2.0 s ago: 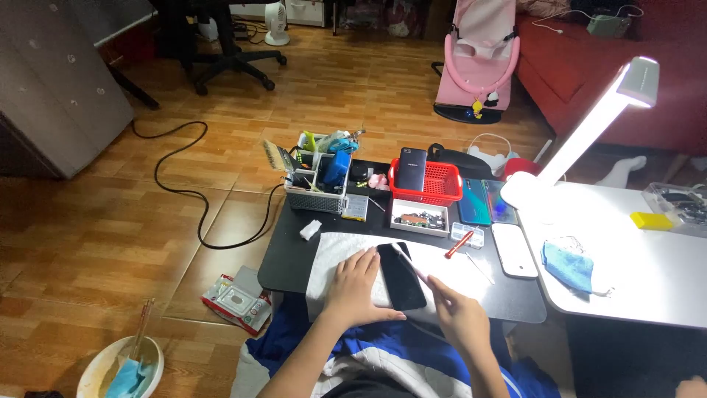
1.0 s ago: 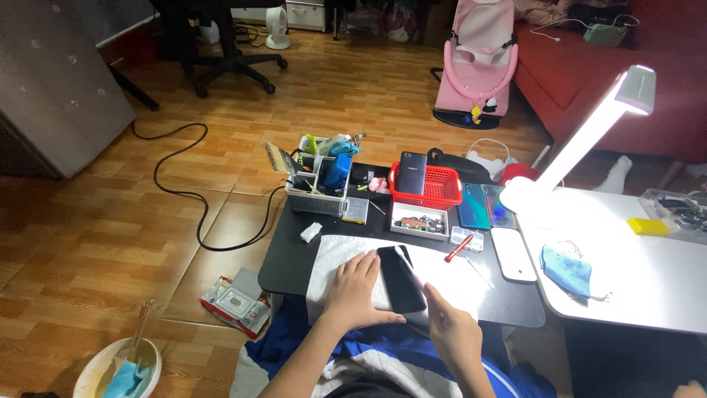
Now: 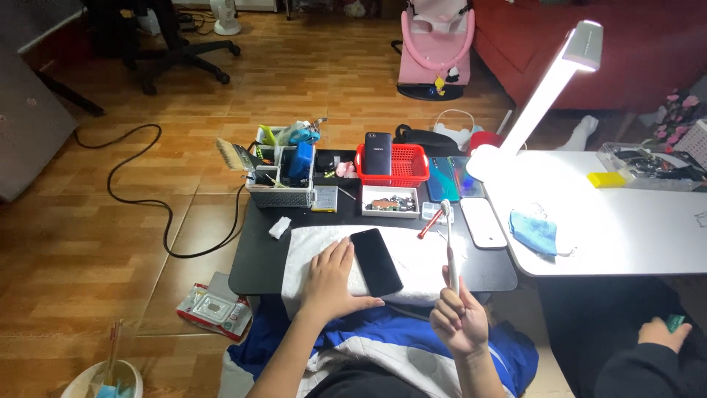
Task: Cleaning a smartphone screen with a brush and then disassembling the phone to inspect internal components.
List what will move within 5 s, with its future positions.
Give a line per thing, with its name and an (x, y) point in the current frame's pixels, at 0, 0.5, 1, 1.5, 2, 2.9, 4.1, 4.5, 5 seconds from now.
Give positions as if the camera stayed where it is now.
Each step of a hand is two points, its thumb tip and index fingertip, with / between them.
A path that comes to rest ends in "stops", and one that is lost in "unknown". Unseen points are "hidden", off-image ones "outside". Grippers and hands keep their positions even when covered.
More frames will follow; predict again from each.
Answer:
white toothbrush: (451, 250) (460, 247) (464, 249) (458, 258) (468, 255) (433, 294) (503, 183) (501, 167) (451, 209)
right hand: (457, 279)/(443, 268) (463, 277)/(450, 260) (467, 276)/(456, 261) (453, 279)/(453, 259) (462, 248)/(448, 237) (450, 263)/(444, 249) (557, 136)/(533, 153) (544, 119)/(527, 135) (478, 180)/(459, 172)

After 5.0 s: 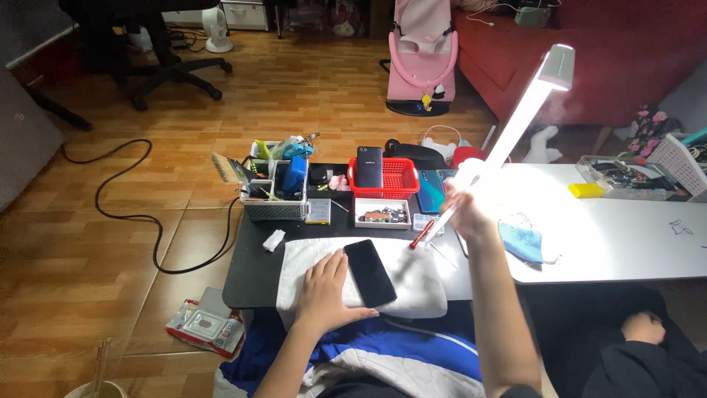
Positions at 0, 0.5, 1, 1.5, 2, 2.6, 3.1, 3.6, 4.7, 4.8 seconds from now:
white toothbrush: (441, 220) (345, 348) (391, 292) (394, 295) (393, 303) (402, 309) (414, 300) (417, 295) (389, 308) (403, 307)
right hand: (466, 191)/(448, 184) (342, 388)/(327, 379) (409, 320)/(404, 296) (408, 320)/(399, 300) (413, 329)/(402, 308) (429, 331)/(415, 311) (437, 318)/(426, 301) (432, 314)/(428, 299) (411, 331)/(404, 310) (420, 336)/(414, 313)

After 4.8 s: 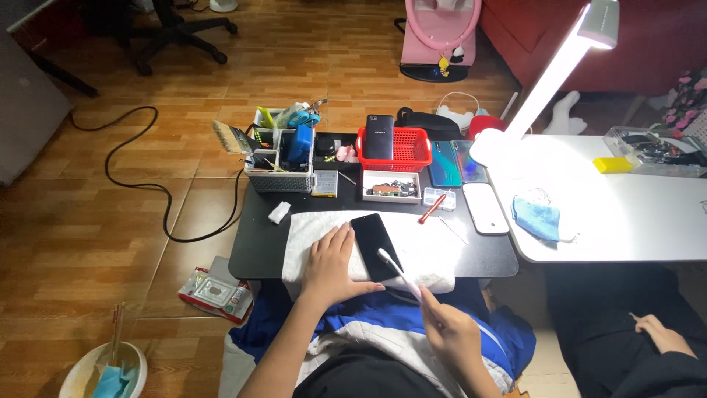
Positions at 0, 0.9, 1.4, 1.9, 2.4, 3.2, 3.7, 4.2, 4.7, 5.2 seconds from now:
white toothbrush: (409, 282) (418, 278) (463, 247) (490, 217) (484, 192) (476, 196) (477, 198) (477, 199) (480, 193) (462, 213)
right hand: (424, 311)/(419, 289) (435, 302)/(429, 283) (462, 261)/(451, 249) (487, 209)/(486, 190) (490, 169)/(490, 156) (519, 164)/(478, 172) (503, 157)/(488, 170) (509, 159)/(489, 163) (500, 170)/(496, 166) (463, 195)/(465, 186)

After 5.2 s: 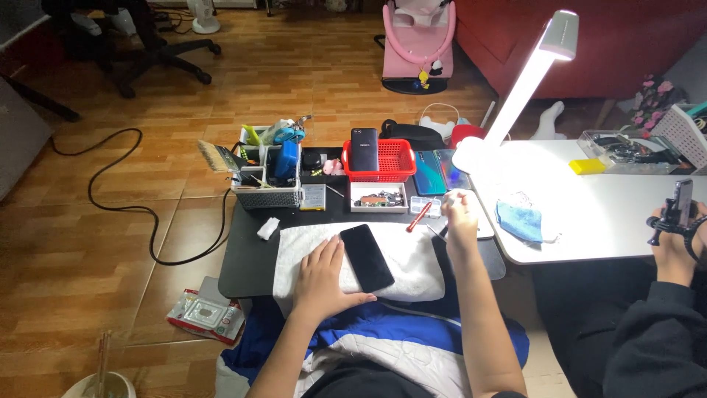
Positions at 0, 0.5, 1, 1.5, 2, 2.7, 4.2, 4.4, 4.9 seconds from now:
white toothbrush: (451, 219) (477, 248) (489, 245) (491, 248) (483, 272) (385, 320) (394, 277) (403, 280) (417, 277)
right hand: (450, 201)/(451, 193) (489, 236)/(487, 231) (508, 238)/(506, 231) (511, 239)/(506, 234) (507, 253)/(497, 246) (365, 353)/(361, 353) (408, 292)/(402, 280) (416, 293)/(408, 282) (426, 287)/(422, 279)

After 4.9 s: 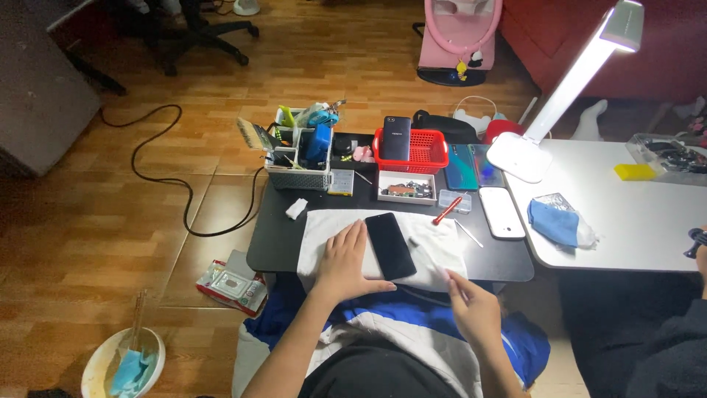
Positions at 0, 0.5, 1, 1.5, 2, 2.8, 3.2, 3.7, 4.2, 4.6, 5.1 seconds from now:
white toothbrush: (441, 271) (442, 272) (451, 271) (448, 272) (468, 269) (447, 273) (446, 276) (447, 276) (469, 274) (426, 248) (458, 242)
black-screen smartphone: (390, 247) (390, 247) (390, 247) (390, 247) (390, 247) (390, 247) (390, 247) (390, 247) (390, 247) (390, 246) (408, 238)
small folded white wipe: (296, 208) (296, 208) (296, 208) (296, 208) (297, 209) (404, 282) (389, 212) (426, 332) (303, 219) stops
left hand: (396, 287)/(365, 223) (412, 310)/(412, 258) (426, 302)/(426, 247) (425, 337)/(438, 292) (296, 217)/(296, 207) (387, 279)/(398, 284) (384, 213)/(388, 212) (413, 324)/(419, 331) (318, 233)/(315, 223) (359, 266)/(369, 252) (383, 232)/(399, 238)
right hand: (450, 282)/(446, 274) (454, 289)/(445, 281) (457, 287)/(445, 278) (455, 287)/(445, 279) (474, 284)/(459, 274) (453, 285)/(439, 277) (453, 287)/(439, 279) (454, 286)/(439, 278) (451, 287)/(452, 298) (395, 283)/(421, 268) (406, 267)/(440, 260)

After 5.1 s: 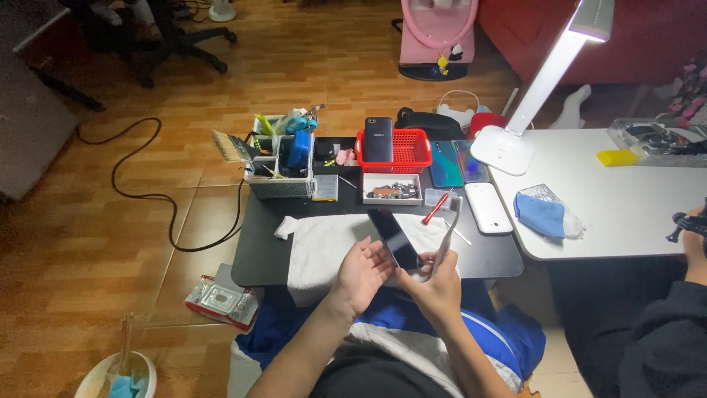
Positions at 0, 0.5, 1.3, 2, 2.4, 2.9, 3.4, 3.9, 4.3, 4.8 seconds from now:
white toothbrush: (446, 240) (529, 236) (548, 214) (487, 236) (460, 239) (451, 237) (457, 237) (450, 237) (441, 241) (434, 246)
black-screen smartphone: (395, 240) (438, 217) (451, 214) (438, 218) (414, 225) (412, 226) (416, 227) (419, 228) stops
left hand: (370, 236)/(387, 240) (390, 194)/(416, 200) (405, 195)/(429, 190) (400, 203)/(428, 197) (375, 213)/(405, 204) (377, 211)/(405, 205) (378, 208)/(407, 210) (384, 208)/(412, 211) stops
right hand: (396, 269)/(430, 260) (454, 254)/(496, 245) (493, 227)/(512, 228) (493, 256)/(487, 242) (465, 257)/(467, 241) (457, 256)/(457, 241) (464, 255)/(463, 239) (454, 262)/(453, 240) (446, 267)/(444, 245) (441, 272)/(438, 250)

